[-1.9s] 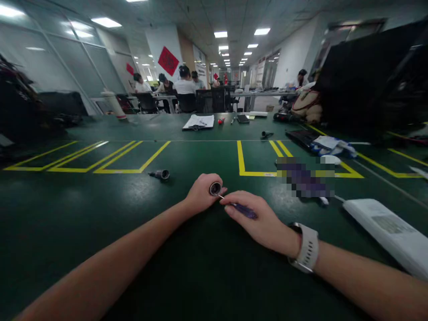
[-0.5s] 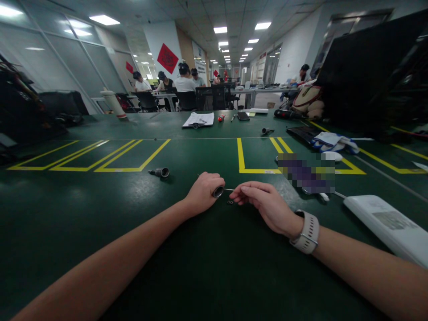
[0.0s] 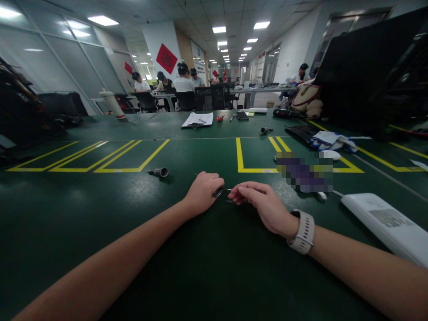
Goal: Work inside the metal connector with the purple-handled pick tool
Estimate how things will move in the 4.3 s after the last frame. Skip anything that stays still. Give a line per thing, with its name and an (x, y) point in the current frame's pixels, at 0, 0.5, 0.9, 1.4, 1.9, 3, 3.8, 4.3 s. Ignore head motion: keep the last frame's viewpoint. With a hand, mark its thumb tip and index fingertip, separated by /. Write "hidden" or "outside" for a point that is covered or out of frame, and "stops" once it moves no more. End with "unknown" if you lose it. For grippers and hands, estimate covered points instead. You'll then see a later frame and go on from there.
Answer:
cylindrical metal connector: (217, 192) (216, 189) (203, 170) (191, 166) (199, 180) (232, 221) (233, 230) (226, 217)
purple-handled pick tool: (231, 190) (232, 188) (247, 186) (232, 250) (290, 216) (302, 289) (292, 309) (292, 234)
tiny metal ring: hidden hidden hidden hidden (257, 258) (249, 236) hidden hidden
left hand: (218, 188)/(218, 193) (215, 186)/(217, 190) (211, 171)/(206, 171) (201, 161)/(193, 163) (212, 176)/(208, 176) (241, 230)/(242, 207) (240, 231)/(245, 222) (233, 219)/(233, 202)
right hand: (239, 188)/(232, 192) (245, 184)/(240, 190) (239, 188)/(236, 182) (236, 259)/(216, 264) (281, 209)/(281, 223) (278, 280)/(272, 284) (264, 290)/(260, 290) (276, 226)/(281, 241)

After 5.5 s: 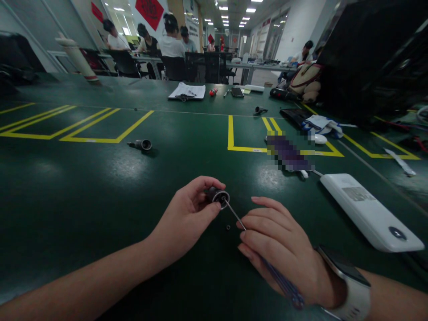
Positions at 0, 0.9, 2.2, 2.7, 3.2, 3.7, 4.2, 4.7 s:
cylindrical metal connector: (219, 198) (219, 202) (209, 186) (214, 188) (211, 187) (204, 187) (204, 191) (204, 184)
purple-handled pick tool: (263, 259) (259, 270) (271, 216) (265, 257) (258, 214) (241, 211) (234, 214) (252, 212)
tiny metal ring: (228, 227) (228, 227) (228, 228) (218, 209) (209, 205) hidden hidden hidden
left hand: (224, 203)/(226, 188) (223, 202)/(229, 190) (217, 191)/(212, 175) (219, 191)/(217, 179) (217, 188)/(216, 176) (213, 189)/(212, 178) (211, 193)/(212, 181) (211, 187)/(211, 175)
right hand: (243, 245)/(240, 248) (238, 247)/(238, 252) (250, 212)/(253, 231) (248, 254)/(238, 251) (241, 213)/(235, 214) (228, 216)/(218, 210) (220, 218)/(210, 215) (237, 211)/(224, 212)

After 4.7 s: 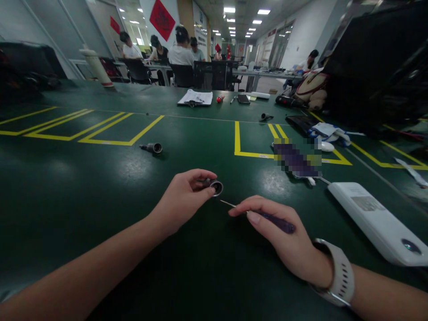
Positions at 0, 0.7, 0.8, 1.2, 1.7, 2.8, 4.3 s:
cylindrical metal connector: (215, 187) (220, 193) (221, 193) (222, 195) (221, 194) (222, 195) (199, 155)
purple-handled pick tool: (262, 216) (259, 220) (260, 221) (258, 227) (259, 234) (254, 245) (229, 168)
left hand: (222, 190)/(220, 179) (225, 192)/(226, 181) (225, 192)/(226, 182) (223, 193)/(227, 185) (223, 192)/(228, 182) (223, 194)/(230, 183) (199, 161)/(201, 146)
right hand: (247, 214)/(235, 215) (245, 218)/(230, 208) (245, 219)/(230, 209) (243, 226)/(229, 213) (247, 231)/(228, 218) (243, 238)/(223, 226) (217, 165)/(218, 168)

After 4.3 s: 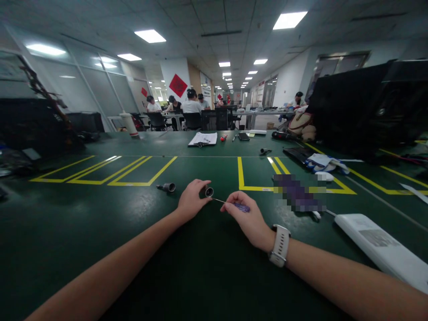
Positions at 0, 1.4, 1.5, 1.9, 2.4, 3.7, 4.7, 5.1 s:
cylindrical metal connector: (209, 192) (201, 197) (202, 196) (201, 198) (203, 198) (203, 197) (205, 201) (206, 202)
purple-handled pick tool: (235, 205) (215, 199) (215, 199) (214, 200) (214, 201) (216, 200) stops
left hand: (209, 197)/(211, 184) (209, 194)/(204, 197) (207, 193)/(204, 197) (210, 195)/(204, 199) (208, 194)/(204, 198) (210, 198)/(206, 200) (208, 202)/(208, 203) (206, 202)/(209, 203)
right hand: (225, 203)/(226, 206) (219, 199)/(215, 201) (218, 201)/(215, 204) (221, 199)/(217, 201) (218, 201)/(215, 204) (223, 197)/(221, 201) stops

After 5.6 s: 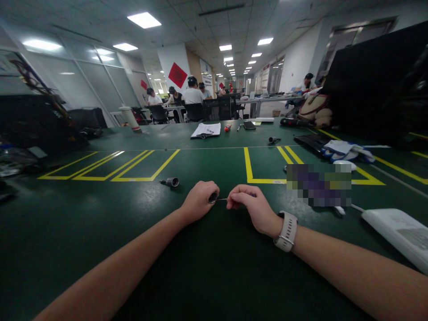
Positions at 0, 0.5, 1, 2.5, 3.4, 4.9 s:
purple-handled pick tool: (227, 199) (239, 198) (239, 197) (225, 196) stops
left hand: (213, 198)/(216, 199) (213, 199)/(215, 199) (217, 196)/(215, 198) (215, 189)/(211, 193) stops

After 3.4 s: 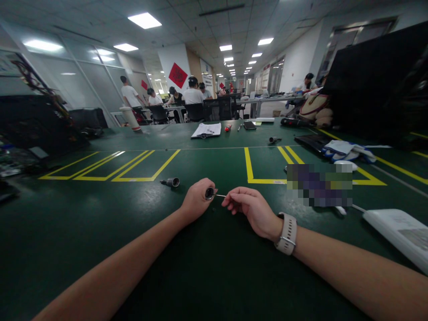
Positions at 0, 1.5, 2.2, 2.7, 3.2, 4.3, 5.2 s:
purple-handled pick tool: (225, 196) (225, 196) (227, 196) (229, 198) (231, 203) (235, 200) (227, 197)
right hand: (231, 196)/(227, 199) (231, 196)/(228, 199) (234, 194)/(230, 199) (236, 195)/(233, 201) (237, 198)/(236, 205) (226, 200)/(219, 202) (231, 198)/(227, 203)

